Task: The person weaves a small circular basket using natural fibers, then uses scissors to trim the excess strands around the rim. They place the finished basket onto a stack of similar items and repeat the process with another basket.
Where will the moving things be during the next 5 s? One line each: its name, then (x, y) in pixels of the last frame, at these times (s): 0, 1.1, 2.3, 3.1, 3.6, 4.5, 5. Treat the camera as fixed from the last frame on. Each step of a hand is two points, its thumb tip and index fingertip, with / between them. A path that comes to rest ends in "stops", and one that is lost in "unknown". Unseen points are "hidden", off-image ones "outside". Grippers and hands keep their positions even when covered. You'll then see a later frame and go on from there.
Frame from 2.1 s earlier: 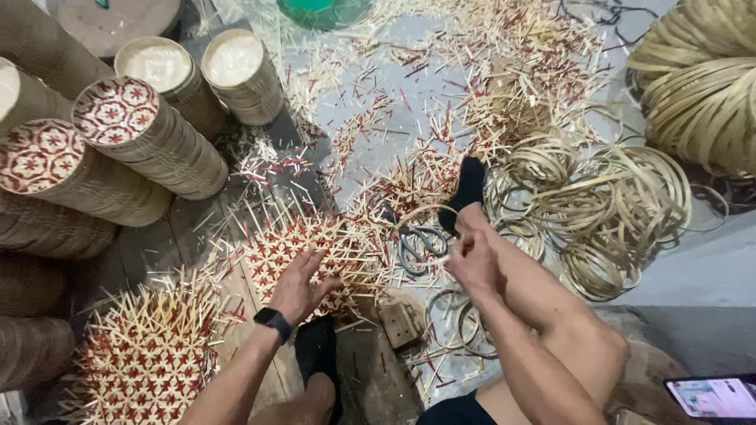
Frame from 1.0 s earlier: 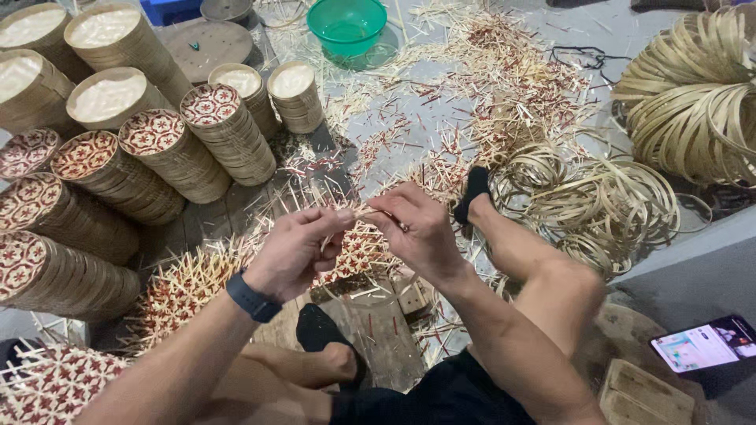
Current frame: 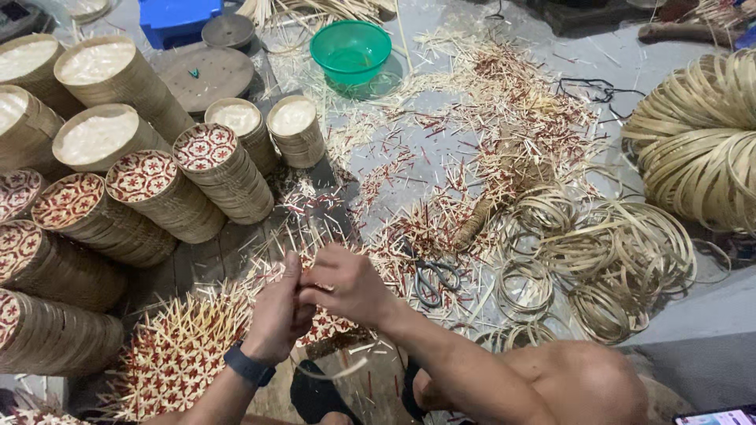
thin bamboo ring: (331, 339) (294, 314) (310, 280) (335, 293) (328, 292) stops
left hand: (287, 257)/(298, 296) (245, 272)/(240, 297) (269, 260)/(273, 277) (310, 292)/(302, 288) (302, 291)/(296, 292) stops
right hand: (296, 295)/(310, 285) (307, 257)/(317, 288) (337, 239)/(340, 260) (360, 280)/(359, 278) (352, 277)/(352, 276) stops

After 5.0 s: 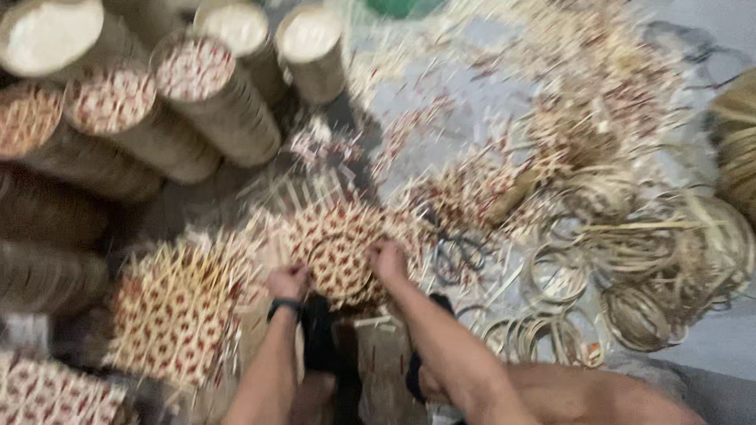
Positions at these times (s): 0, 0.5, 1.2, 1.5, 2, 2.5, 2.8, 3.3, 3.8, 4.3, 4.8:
red and cream woven basket piece: (335, 254) (335, 254) (335, 254) (335, 254) (335, 254) (335, 254) (335, 254) (335, 254) (335, 254) (350, 262) (352, 258)
left hand: (313, 260)/(304, 259) (308, 262)/(300, 260) (312, 265)/(305, 262) (308, 265)/(302, 261) (309, 261)/(303, 258) (310, 263)/(302, 262) (311, 255)/(304, 261) (310, 258)/(304, 265) (309, 256)/(305, 261) (334, 235)/(333, 228) (335, 230)/(336, 227)
right hand: (369, 252)/(368, 251) (361, 249)/(365, 246) (359, 240)/(361, 237) (358, 239)/(360, 240) (361, 243)/(363, 243) (362, 242)/(362, 242) (360, 241)/(364, 240) (363, 245)/(366, 244) (362, 243)/(366, 243) (340, 289)/(345, 307) (336, 295)/(343, 304)

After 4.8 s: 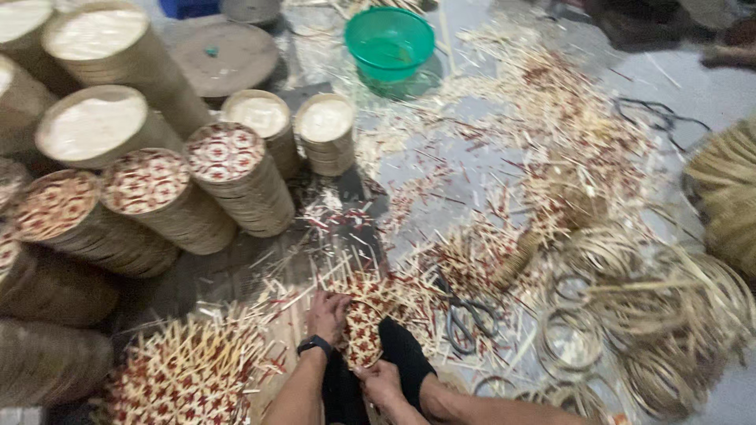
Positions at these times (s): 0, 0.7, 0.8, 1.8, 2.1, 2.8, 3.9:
red and cream woven basket piece: (364, 321) (363, 326) (364, 327) (357, 332) (357, 321) (365, 337) (370, 338)
large metal scissors: (464, 314) (464, 314) (464, 314) (464, 314) (464, 314) (464, 314) (442, 346)
left hand: (349, 294)/(349, 291) (354, 291)/(353, 294) (353, 291)/(350, 296) (329, 311)/(327, 318) (341, 309)/(323, 292) (342, 374)/(342, 352) (355, 357)/(373, 320)
right hand: (349, 361)/(356, 370) (365, 298)/(374, 303) (366, 299)/(375, 305) (325, 304)/(343, 301) (350, 280)/(356, 277) (489, 331)/(497, 330) (439, 363)/(443, 342)

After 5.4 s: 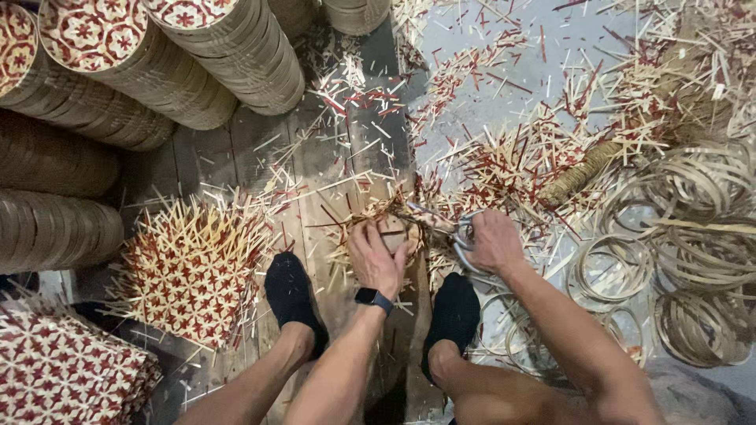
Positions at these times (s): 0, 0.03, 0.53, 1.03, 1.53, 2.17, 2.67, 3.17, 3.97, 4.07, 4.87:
large metal scissors: (451, 231) (450, 230) (454, 231) (453, 231) (446, 228) (436, 227) (430, 225) (424, 223) (420, 219) (421, 221) (570, 282)
left hand: (409, 247)/(381, 227) (408, 245)/(373, 224) (411, 241)/(373, 220) (411, 243)/(367, 224) (409, 244)/(384, 219) (408, 251)/(380, 221) (405, 252)/(378, 222) (398, 260)/(387, 228) (398, 268)/(401, 239) (396, 269)/(400, 239) (398, 261)/(388, 231)
right hand: (461, 239)/(479, 227) (458, 239)/(477, 224) (471, 244)/(475, 227) (464, 249)/(485, 231) (459, 245)/(476, 227) (458, 238)/(464, 229) (451, 214)/(447, 214) (450, 218)/(458, 226) (446, 221)/(444, 218) (447, 223)/(445, 222) (561, 285)/(589, 289)

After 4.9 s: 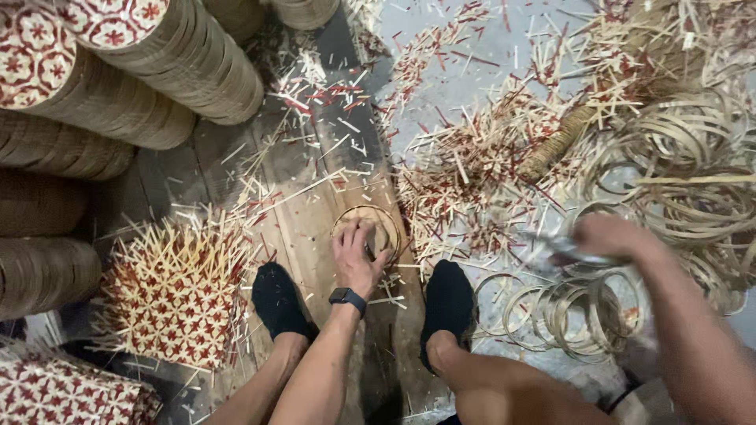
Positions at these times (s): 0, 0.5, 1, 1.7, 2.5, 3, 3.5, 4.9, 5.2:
red and cream woven basket piece: (369, 236) (370, 238) (375, 240) (388, 230) (378, 239) (379, 242) (388, 241) (342, 233) (315, 229)
round wooden mold: (369, 237) (367, 238) (375, 242) (388, 232) (376, 233) (378, 238) (392, 239) (392, 223) (371, 218)
large metal scissors: (560, 251) (539, 118) (477, 193) stops
clump of red and cream trimmings: (455, 201) (523, 77) (536, 31) stops
left hand: (386, 253)/(372, 225) (377, 250)/(355, 218) (368, 209)/(359, 211) (373, 194)/(362, 194) (361, 223)/(369, 223) (369, 238)/(367, 234) (376, 223)/(373, 213) (310, 208)/(312, 201) (271, 210)/(276, 210)
right hand: (552, 256)/(581, 256) (524, 138)/(548, 140) (444, 229)/(454, 213) (400, 213)/(407, 216) (403, 237)/(408, 246) (398, 244)/(404, 248) (384, 260)/(403, 224) (390, 222)/(394, 201) (387, 220)/(380, 205)

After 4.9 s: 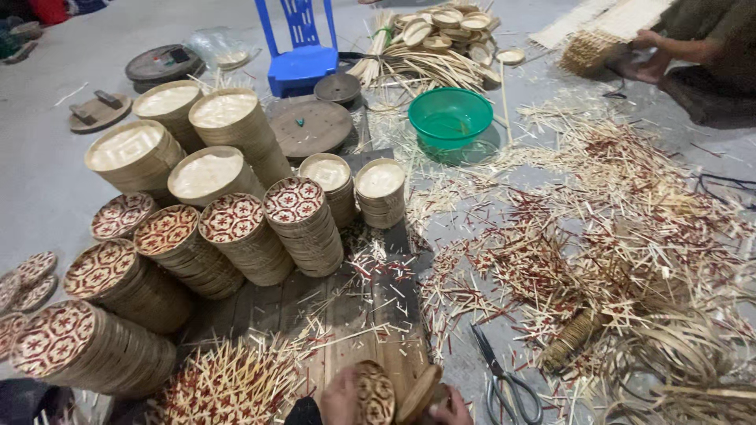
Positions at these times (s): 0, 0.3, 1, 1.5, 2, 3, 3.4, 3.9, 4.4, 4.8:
red and cream woven basket piece: (373, 394) (351, 386) (387, 392) (388, 383) (386, 382) (224, 214) (228, 217) (228, 216) stops
round wooden mold: (419, 396) (400, 386) (414, 391) hidden hidden (393, 383) stops
left hand: (352, 364)/(354, 359) (321, 358)/(322, 361) (356, 361)/(356, 364) (415, 374)/(390, 363) (404, 424)/(405, 400) (232, 238)/(239, 228) (238, 243)/(242, 232) (238, 252)/(230, 232) outside/(219, 413) (218, 408)/(214, 408)
right hand: (419, 391)/(424, 375) (416, 388)/(411, 374) (429, 407)/(429, 408) outside outside outside outside outside (440, 412)/(444, 411) (436, 403)/(440, 405)

